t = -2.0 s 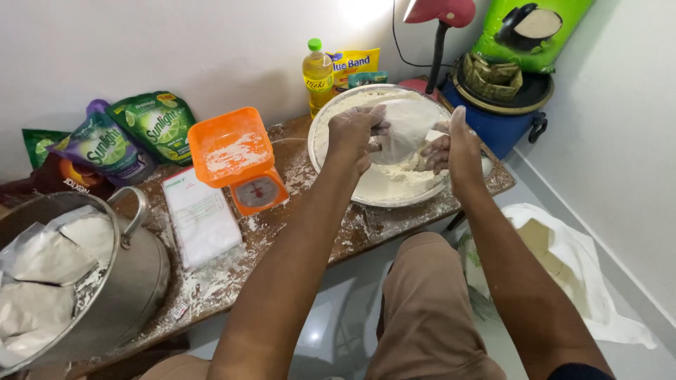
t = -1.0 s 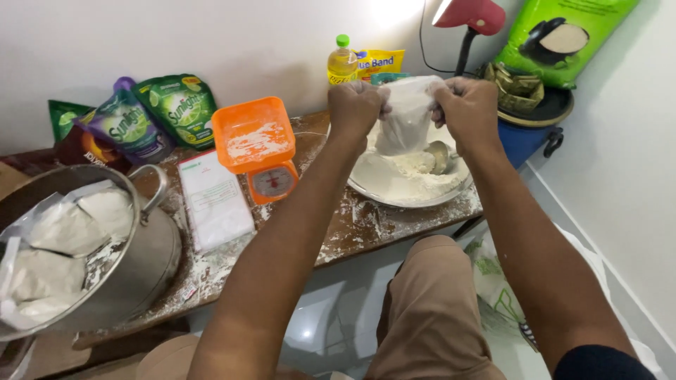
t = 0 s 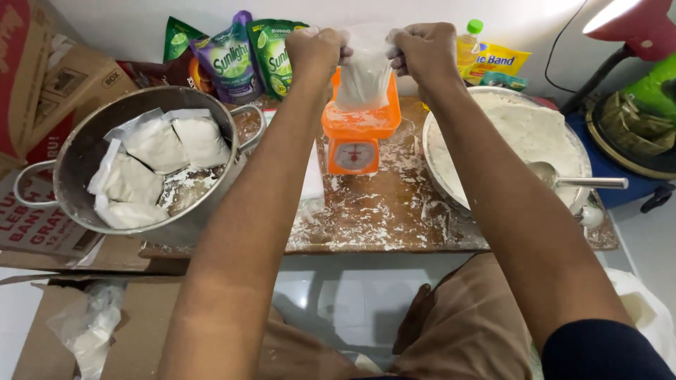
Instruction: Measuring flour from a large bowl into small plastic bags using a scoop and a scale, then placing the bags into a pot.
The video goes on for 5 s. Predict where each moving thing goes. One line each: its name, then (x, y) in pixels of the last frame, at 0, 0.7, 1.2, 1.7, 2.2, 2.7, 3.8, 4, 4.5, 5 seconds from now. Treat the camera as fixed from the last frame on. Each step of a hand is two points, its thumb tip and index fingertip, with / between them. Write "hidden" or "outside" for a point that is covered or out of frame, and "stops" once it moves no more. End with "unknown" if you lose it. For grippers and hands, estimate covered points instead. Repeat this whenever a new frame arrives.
small clear plastic bag of flour: (364, 70) (357, 87) stops
left hand: (342, 41)/(334, 44) (335, 66)/(336, 68) (332, 69)/(337, 68) (330, 69)/(335, 71) (331, 64)/(332, 72) (336, 196)/(335, 210) (362, 328)/(351, 315) (361, 325)/(350, 313) (362, 327)/(348, 326) (359, 332)/(352, 320)
right hand: (389, 34)/(387, 45) (378, 60)/(376, 69) (378, 57)/(375, 73) (376, 59)/(376, 74) (374, 52)/(373, 68) (411, 167)/(405, 185) (378, 314)/(386, 311) (378, 316)/(386, 314) (377, 317)/(380, 308) (379, 319)/(381, 307)

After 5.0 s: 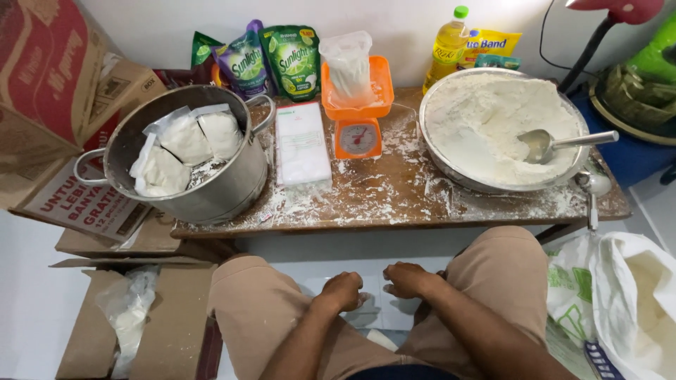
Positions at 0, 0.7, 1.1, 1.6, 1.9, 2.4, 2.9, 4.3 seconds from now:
small clear plastic bag of flour: (349, 66) (349, 66) (349, 66) (347, 67) (347, 69) (347, 54) (358, 72) (361, 168)
left hand: (365, 299)/(359, 290) (367, 297)/(362, 287) (361, 198)/(361, 207) (325, 48)/(324, 66) (325, 53)/(328, 59) (317, 36)/(320, 36) (335, 39)/(338, 50) (343, 155)/(348, 165)
right hand: (385, 288)/(388, 279) (382, 288)/(384, 280) (376, 197)/(380, 207) (360, 35)/(369, 58) (355, 41)/(358, 52) (364, 26)/(364, 32) (374, 37)/(372, 41) (374, 145)/(373, 152)

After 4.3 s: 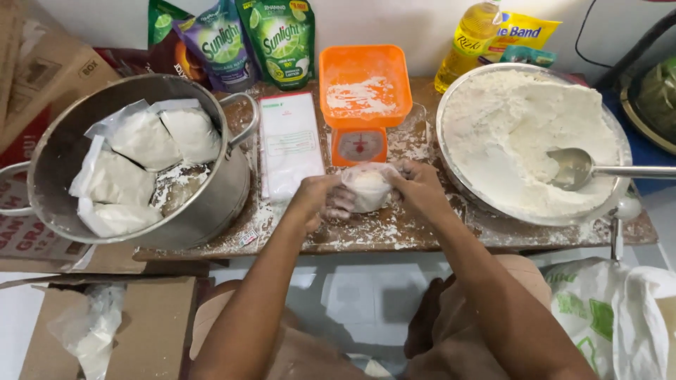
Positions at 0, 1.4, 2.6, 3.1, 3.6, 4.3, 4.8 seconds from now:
left hand: (345, 176)/(350, 185) (341, 165)/(335, 168) (374, 205)/(352, 153) (379, 180)/(371, 185) (376, 171)/(370, 167) (375, 169)/(369, 165) (372, 218)/(360, 177)
right hand: (386, 169)/(383, 175) (398, 155)/(402, 151) (403, 167)/(402, 165) (372, 220)/(358, 173) (354, 219)/(362, 181) (365, 235)/(362, 182) (373, 183)/(364, 163)

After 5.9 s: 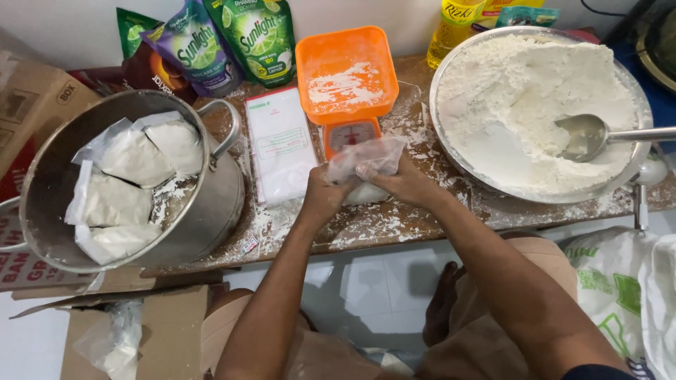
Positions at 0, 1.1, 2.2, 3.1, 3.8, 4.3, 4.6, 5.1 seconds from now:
small clear plastic bag of flour: (365, 174) (363, 173) (360, 173) (362, 183) stops
left hand: (371, 180)/(364, 170) (356, 167)/(355, 175) (315, 138)/(332, 152) (347, 170)/(345, 169) (345, 173)/(346, 164) (330, 173)/(335, 167) (328, 171)/(335, 169) (344, 178)/(337, 164)
right hand: (368, 176)/(359, 159) (378, 158)/(373, 168) (375, 161)/(369, 172) (376, 155)/(371, 165) (378, 169)/(371, 160) (386, 162)/(378, 157) (388, 158)/(382, 160) (374, 169)/(374, 168)

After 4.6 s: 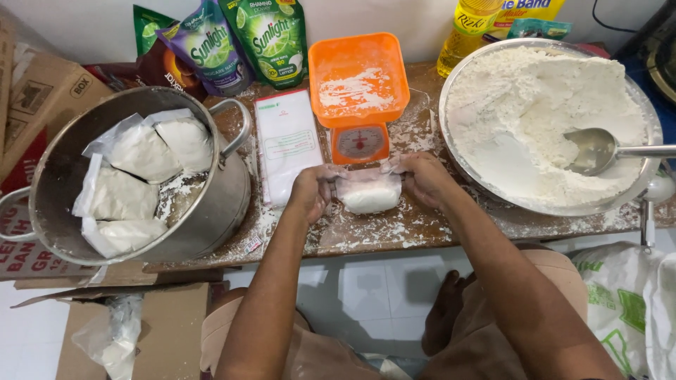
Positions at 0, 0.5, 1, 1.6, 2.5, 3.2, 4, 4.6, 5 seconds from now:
left hand: (335, 172)/(343, 170) (352, 180)/(345, 166) (352, 179)/(347, 175) (345, 179)/(343, 169) (346, 174)/(340, 161) (343, 172)/(341, 162) (340, 169)/(341, 160) (351, 174)/(343, 162) (344, 172)/(343, 161)
right hand: (396, 161)/(390, 164) (382, 172)/(381, 171) (384, 170)/(387, 152) (388, 169)/(384, 162) (388, 168)/(386, 156) (390, 161)/(385, 153) stops

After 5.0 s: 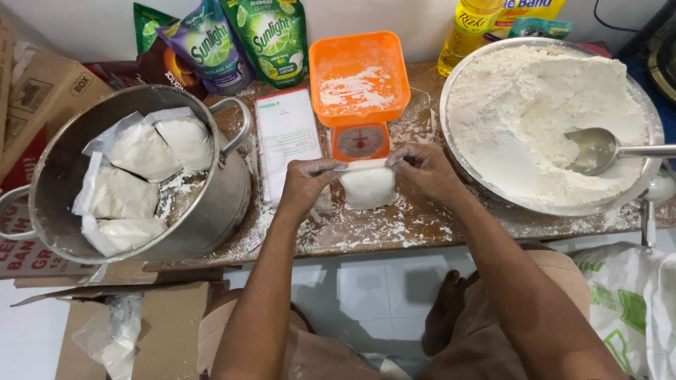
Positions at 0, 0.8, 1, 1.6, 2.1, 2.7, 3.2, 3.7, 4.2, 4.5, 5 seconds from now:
small clear plastic bag of flour: (368, 185) (369, 187) (367, 189) (369, 194) (367, 193) (319, 195) (117, 153) (124, 175) (159, 201) (160, 218) (145, 238)
left hand: (345, 174)/(343, 162) (360, 176)/(354, 171) (361, 177)/(355, 173) (364, 183)/(364, 172) (360, 183)/(356, 159) (301, 181)/(305, 167) (67, 122)/(71, 115) (97, 188)/(101, 194) (129, 213)/(127, 211) (129, 224)/(129, 218) (114, 245)/(117, 241)
right hand: (392, 165)/(388, 159) (384, 174)/(384, 162) (371, 178)/(368, 162) (377, 181)/(379, 173) (387, 172)/(387, 169) (340, 155)/(348, 158) (125, 85)/(139, 90) (126, 150)/(136, 144) (159, 178)/(167, 175) (168, 205)/(172, 201) (142, 233)/(146, 238)

